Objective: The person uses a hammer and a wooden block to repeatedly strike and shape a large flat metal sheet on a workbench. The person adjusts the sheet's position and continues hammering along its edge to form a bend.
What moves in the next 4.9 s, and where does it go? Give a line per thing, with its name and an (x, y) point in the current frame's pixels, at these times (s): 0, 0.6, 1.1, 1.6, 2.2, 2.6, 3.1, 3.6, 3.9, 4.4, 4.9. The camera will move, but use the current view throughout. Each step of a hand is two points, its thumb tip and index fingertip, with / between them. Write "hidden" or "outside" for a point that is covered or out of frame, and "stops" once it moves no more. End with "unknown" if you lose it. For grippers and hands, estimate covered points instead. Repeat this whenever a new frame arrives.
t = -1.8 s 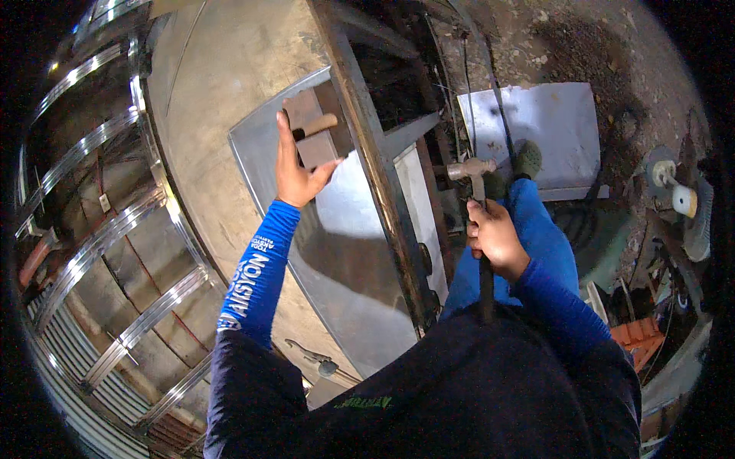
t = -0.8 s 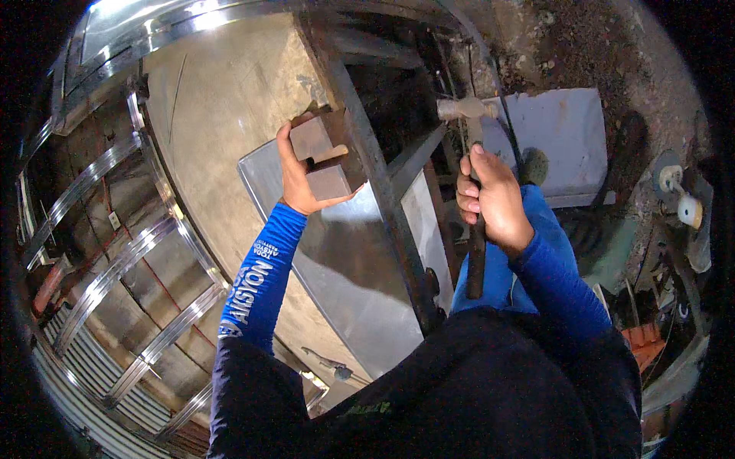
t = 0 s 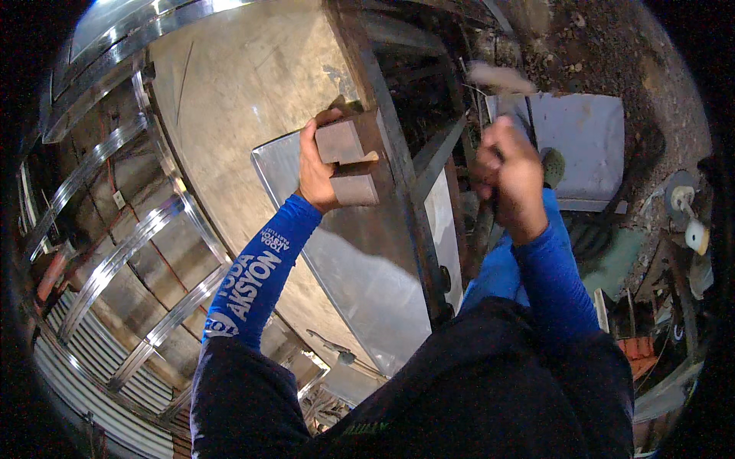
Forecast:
ball-peen hammer: (501, 124) (427, 137) (491, 141) (464, 167) (482, 168) (481, 167) (441, 193) (497, 187) (503, 186) (421, 197) hidden
brown notched block: (353, 158) (347, 153) (345, 150) (346, 141) (341, 141) (340, 139) (339, 136) (353, 141) (347, 142) (343, 140) (342, 137)
left hand: (364, 154)/(329, 110) (371, 163)/(310, 110) (366, 172)/(310, 109) (368, 176)/(305, 107) (371, 174)/(299, 105) (370, 172)/(299, 104) (370, 170)/(299, 103) (380, 180)/(313, 102) (380, 181)/(310, 103) (377, 177)/(309, 104) (373, 167)/(303, 121)
right hand: (494, 122)/(483, 143) (426, 144)/(426, 164) (479, 140)/(470, 167) (463, 163)/(459, 184) (464, 171)/(463, 196) (457, 164)/(451, 191) (441, 195)/(431, 213) (491, 182)/(488, 201) (477, 189)/(468, 209) (417, 210)/(417, 218) (607, 302)/(610, 300)

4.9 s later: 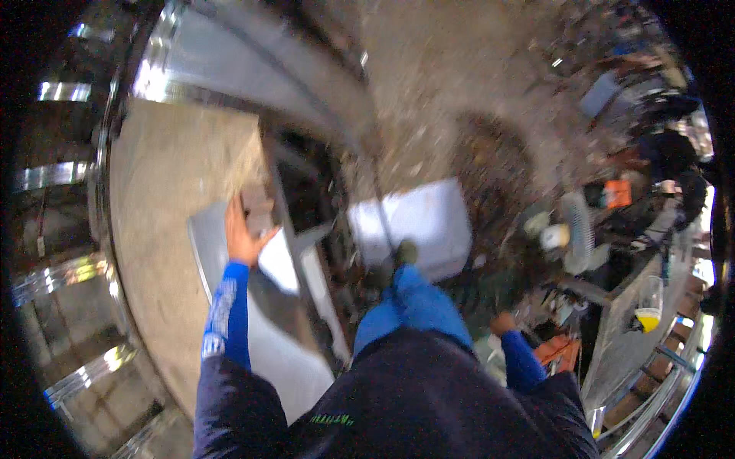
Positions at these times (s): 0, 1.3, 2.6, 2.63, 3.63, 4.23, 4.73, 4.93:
ball-peen hammer: hidden hidden (339, 417) (339, 418) outside stops
brown notched block: (257, 209) (253, 272) outside outside outside stops
large flat metal sheet: (273, 316) (273, 316) (273, 316) (273, 316) (296, 332) (291, 323) (278, 332) (265, 344)
left hand: (275, 231)/(236, 194) (256, 284)/(255, 288) (374, 457)/(377, 458) (368, 458)/outside (359, 445)/(357, 444) (366, 434)/(365, 437) outside outside
right hand: (484, 316)/(487, 316) (519, 209)/(520, 206) (341, 430)/(341, 417) (340, 432)/(339, 419) (293, 451)/(288, 451) (336, 386)/(331, 376) (274, 349)/(282, 344) (234, 377)/(232, 345)

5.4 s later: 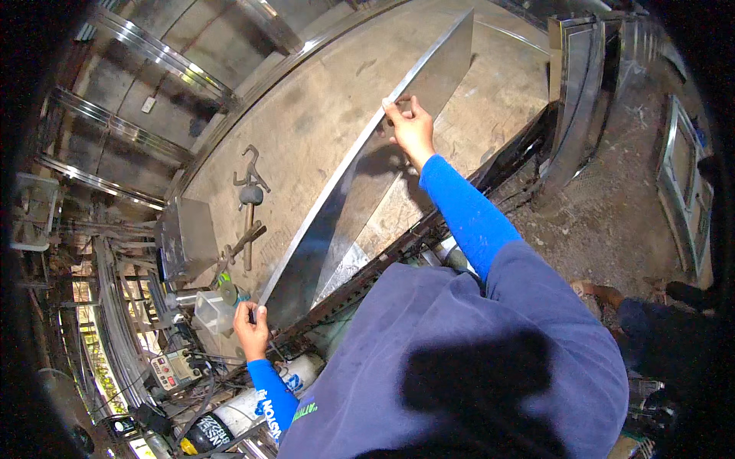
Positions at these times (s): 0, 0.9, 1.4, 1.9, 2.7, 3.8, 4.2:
large flat metal sheet: (362, 172) (357, 167) (362, 179) (368, 182) (373, 176) (337, 184) (342, 191)
left hand: (262, 306)/(254, 311) (268, 294)/(263, 301) (278, 306)/(270, 316) (281, 312)/(271, 321) (282, 311)/(270, 324) (239, 249)/(240, 259) (234, 253)/(238, 271)
right hand: (384, 104)/(407, 99) (354, 153)/(386, 134) (373, 148)/(405, 128) (416, 106)/(427, 102) (430, 84)/(435, 88) (389, 241)/(392, 243) (399, 232)/(398, 241)

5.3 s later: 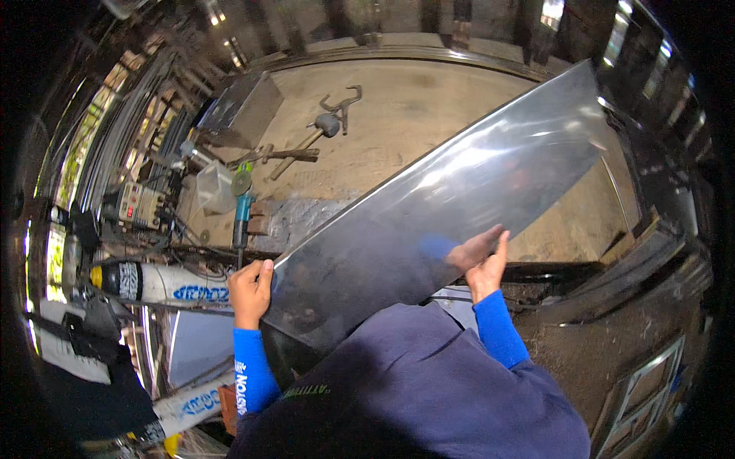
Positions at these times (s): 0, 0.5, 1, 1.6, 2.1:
large flat metal sheet: (442, 212) (519, 136) outside (409, 231) (381, 238)
left hand: (272, 261)/(266, 272) (358, 205)/(353, 201) (210, 147)/(246, 87) (259, 228)/(259, 216) (313, 255)/(297, 245)
right hand: (510, 231)/(489, 230) (667, 194)/(657, 163) (555, 100)/(584, 131) (457, 265)/(455, 258) (472, 287)/(479, 279)

